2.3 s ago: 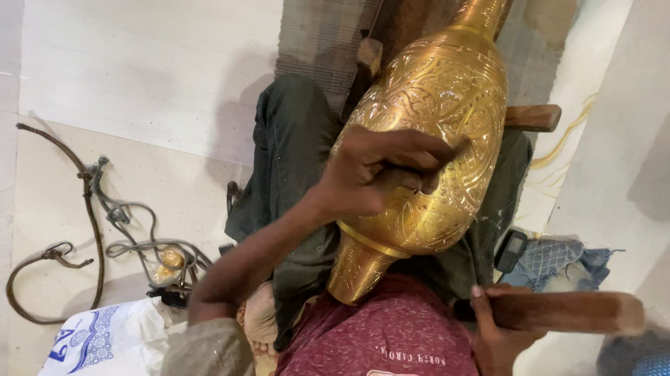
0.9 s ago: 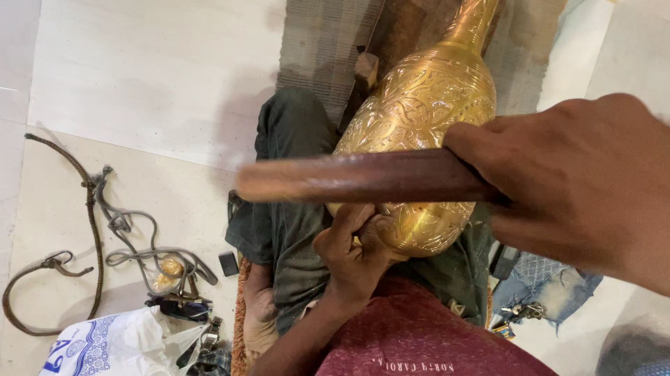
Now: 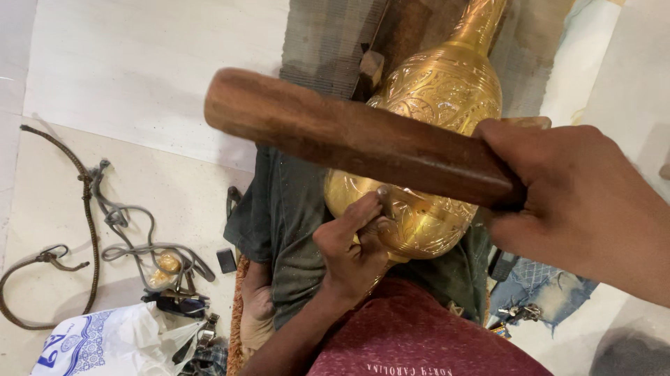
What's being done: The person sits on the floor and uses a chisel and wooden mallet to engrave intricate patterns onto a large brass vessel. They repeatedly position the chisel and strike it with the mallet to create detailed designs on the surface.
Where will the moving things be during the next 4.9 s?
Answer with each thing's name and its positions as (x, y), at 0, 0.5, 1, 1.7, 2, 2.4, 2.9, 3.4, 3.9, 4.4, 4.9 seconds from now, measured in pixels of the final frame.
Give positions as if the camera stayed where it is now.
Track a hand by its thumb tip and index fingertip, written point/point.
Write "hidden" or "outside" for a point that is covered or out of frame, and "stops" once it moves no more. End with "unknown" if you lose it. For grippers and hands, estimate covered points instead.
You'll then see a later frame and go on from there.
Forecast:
wooden mallet stick: (364, 140) (386, 187) (389, 173) (412, 190) (402, 185) (406, 198) (409, 203) (414, 217) (425, 224) (428, 232) (428, 239)
small metal chisel: (379, 204) (374, 219) (381, 213) (386, 218) hidden hidden hidden hidden hidden hidden hidden
left hand: (372, 218)/(378, 191) (365, 216)/(387, 198) (358, 225)/(384, 195) (360, 220)/(385, 206) (360, 226)/(385, 215) (361, 222)/(386, 216) (358, 224)/(371, 223) (355, 232)/(370, 221) (370, 227)/(379, 230) (373, 234)/(379, 237) (383, 245)/(379, 233)
right hand: (506, 219)/(502, 189) (500, 236)/(501, 192) (499, 229)/(507, 192) (514, 250)/(514, 209) (500, 249)/(499, 207) (502, 257)/(507, 216) (505, 264)/(505, 219) (518, 272)/(513, 232) (531, 281)/(533, 237) (546, 289)/(541, 240) (551, 290)/(541, 239)

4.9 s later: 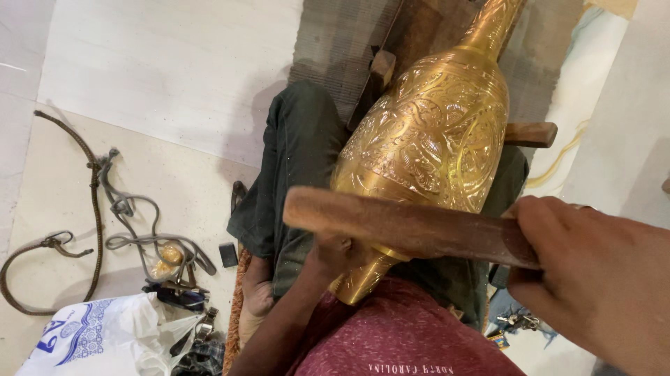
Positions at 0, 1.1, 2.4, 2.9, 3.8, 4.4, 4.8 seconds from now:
wooden mallet stick: (414, 228) (531, 279) (562, 304) (562, 298) (523, 317) (534, 270) (599, 283)
small metal chisel: hidden (471, 262) (473, 270) (478, 269) (487, 275) (497, 253) (504, 259)
left hand: (374, 235)/(370, 223) (440, 249)/(480, 251) (437, 249)/(463, 252) (441, 249)/(475, 257) (453, 251)/(496, 267) (458, 248)/(502, 245) (461, 261)/(514, 248)
right hand: (522, 276)/(515, 229) (464, 303)/(475, 300) (490, 301)/(512, 303) (491, 298)/(507, 301) (499, 295)/(502, 296) (484, 292)/(495, 292) (518, 297)/(529, 297)

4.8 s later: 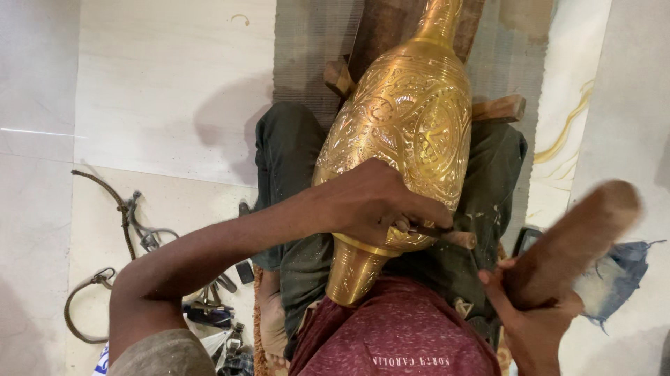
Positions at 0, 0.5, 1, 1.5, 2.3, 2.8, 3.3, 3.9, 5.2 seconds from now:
wooden mallet stick: (571, 247) (606, 301) (604, 294) (606, 304) (514, 259) (584, 287) (605, 298) (599, 293) (527, 254)
left hand: (405, 243)/(447, 222) (416, 247)/(452, 225) (419, 248)/(456, 225) (416, 243)/(456, 227) (418, 238)/(461, 224) (416, 242)/(457, 226) (415, 243)/(458, 226) (410, 227)/(465, 223) (410, 238)/(453, 220)
right hand: (489, 273)/(502, 272) (508, 273)/(525, 272) (511, 269)/(533, 272) (513, 272)/(530, 274) (510, 267)/(521, 272) (506, 271)/(529, 269) (509, 289)/(524, 266) (510, 270)/(525, 278) (508, 265)/(512, 274)

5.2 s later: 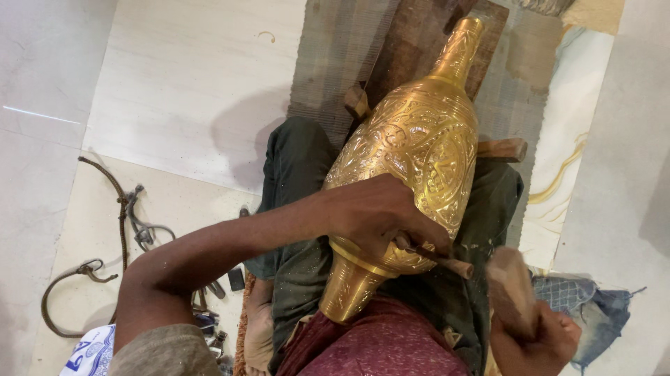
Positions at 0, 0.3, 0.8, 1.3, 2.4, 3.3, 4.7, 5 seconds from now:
wooden mallet stick: (513, 295) (562, 325) (519, 305) (511, 255) (545, 308) (544, 297) (553, 278) (501, 280)
small metal chisel: (440, 260) (442, 260) (446, 226) (436, 233) (425, 253) (422, 249) stops
left hand: (407, 264)/(448, 252) (401, 247)/(451, 250) (399, 229)/(455, 212) (386, 232)/(437, 223) (388, 235)/(429, 244) (380, 234)/(430, 236) stops
right hand: (494, 303)/(497, 312) (500, 309)/(517, 312) (474, 306)/(489, 305) (443, 287)/(456, 286) (459, 319)/(483, 309) (459, 312)/(477, 305) (468, 306)/(489, 301) (463, 304)/(486, 297)

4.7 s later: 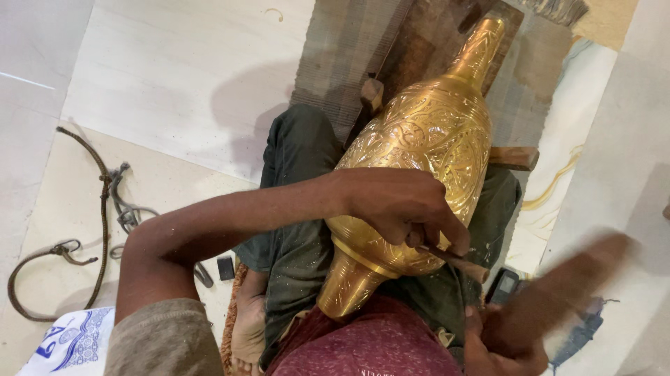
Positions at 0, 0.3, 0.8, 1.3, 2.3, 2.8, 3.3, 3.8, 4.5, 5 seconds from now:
wooden mallet stick: (560, 292) (509, 291) (529, 287) (526, 296) (495, 278) (521, 276) (561, 308) (505, 273) (587, 301) (491, 264)
small metal chisel: (454, 261) (456, 260) (456, 265) (461, 268) (456, 257) (458, 257) (463, 259) (459, 251) (466, 252) (450, 247)
left hand: (415, 243)/(458, 253) (412, 245)/(461, 251) (420, 248)/(472, 256) (414, 248)/(474, 258) (419, 243)/(470, 249) (427, 243)/(474, 250) (423, 241)/(477, 251) (415, 238)/(469, 245) (418, 229)/(478, 243) (417, 235)/(478, 239)
right hand: (474, 314)/(494, 310) (469, 312)/(493, 307) (472, 316)/(494, 309) (469, 317)/(492, 306) (475, 319)/(492, 315) (488, 320)/(512, 309) (487, 319)/(508, 307) (492, 308)/(513, 307) (495, 313)/(511, 307) (502, 309)/(524, 300)

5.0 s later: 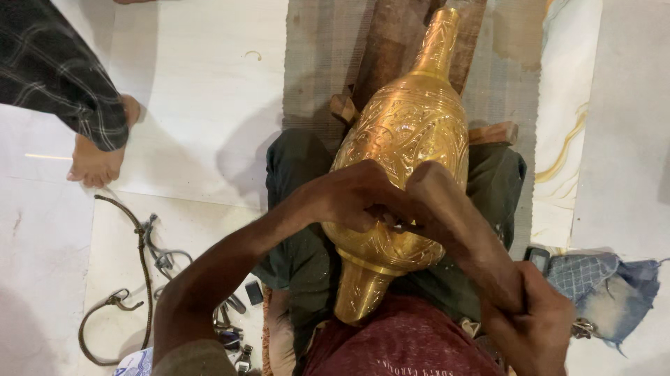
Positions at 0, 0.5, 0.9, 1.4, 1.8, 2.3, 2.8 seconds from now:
wooden mallet stick: (467, 237) (580, 278) (488, 244) (523, 231) (477, 233) (478, 242) (489, 265)
small metal chisel: (408, 228) (422, 231) (370, 165) (351, 185) (365, 201) (360, 245) (350, 254)
large engraved brass vase: (399, 171) (399, 171) (404, 170) (407, 170) (393, 168) (368, 188) (368, 188)
left hand: (379, 222)/(429, 215) (371, 230)/(431, 219) (369, 183)/(376, 157) (361, 207)/(359, 179) (347, 222)/(367, 192) (323, 252)/(358, 227) (322, 264)/(348, 240)
right hand: (486, 279)/(501, 266) (488, 280)/(503, 280) (452, 294)/(468, 282) (456, 290)/(466, 274) (441, 287)/(452, 272) (443, 278)/(455, 267) (498, 299)/(503, 291)

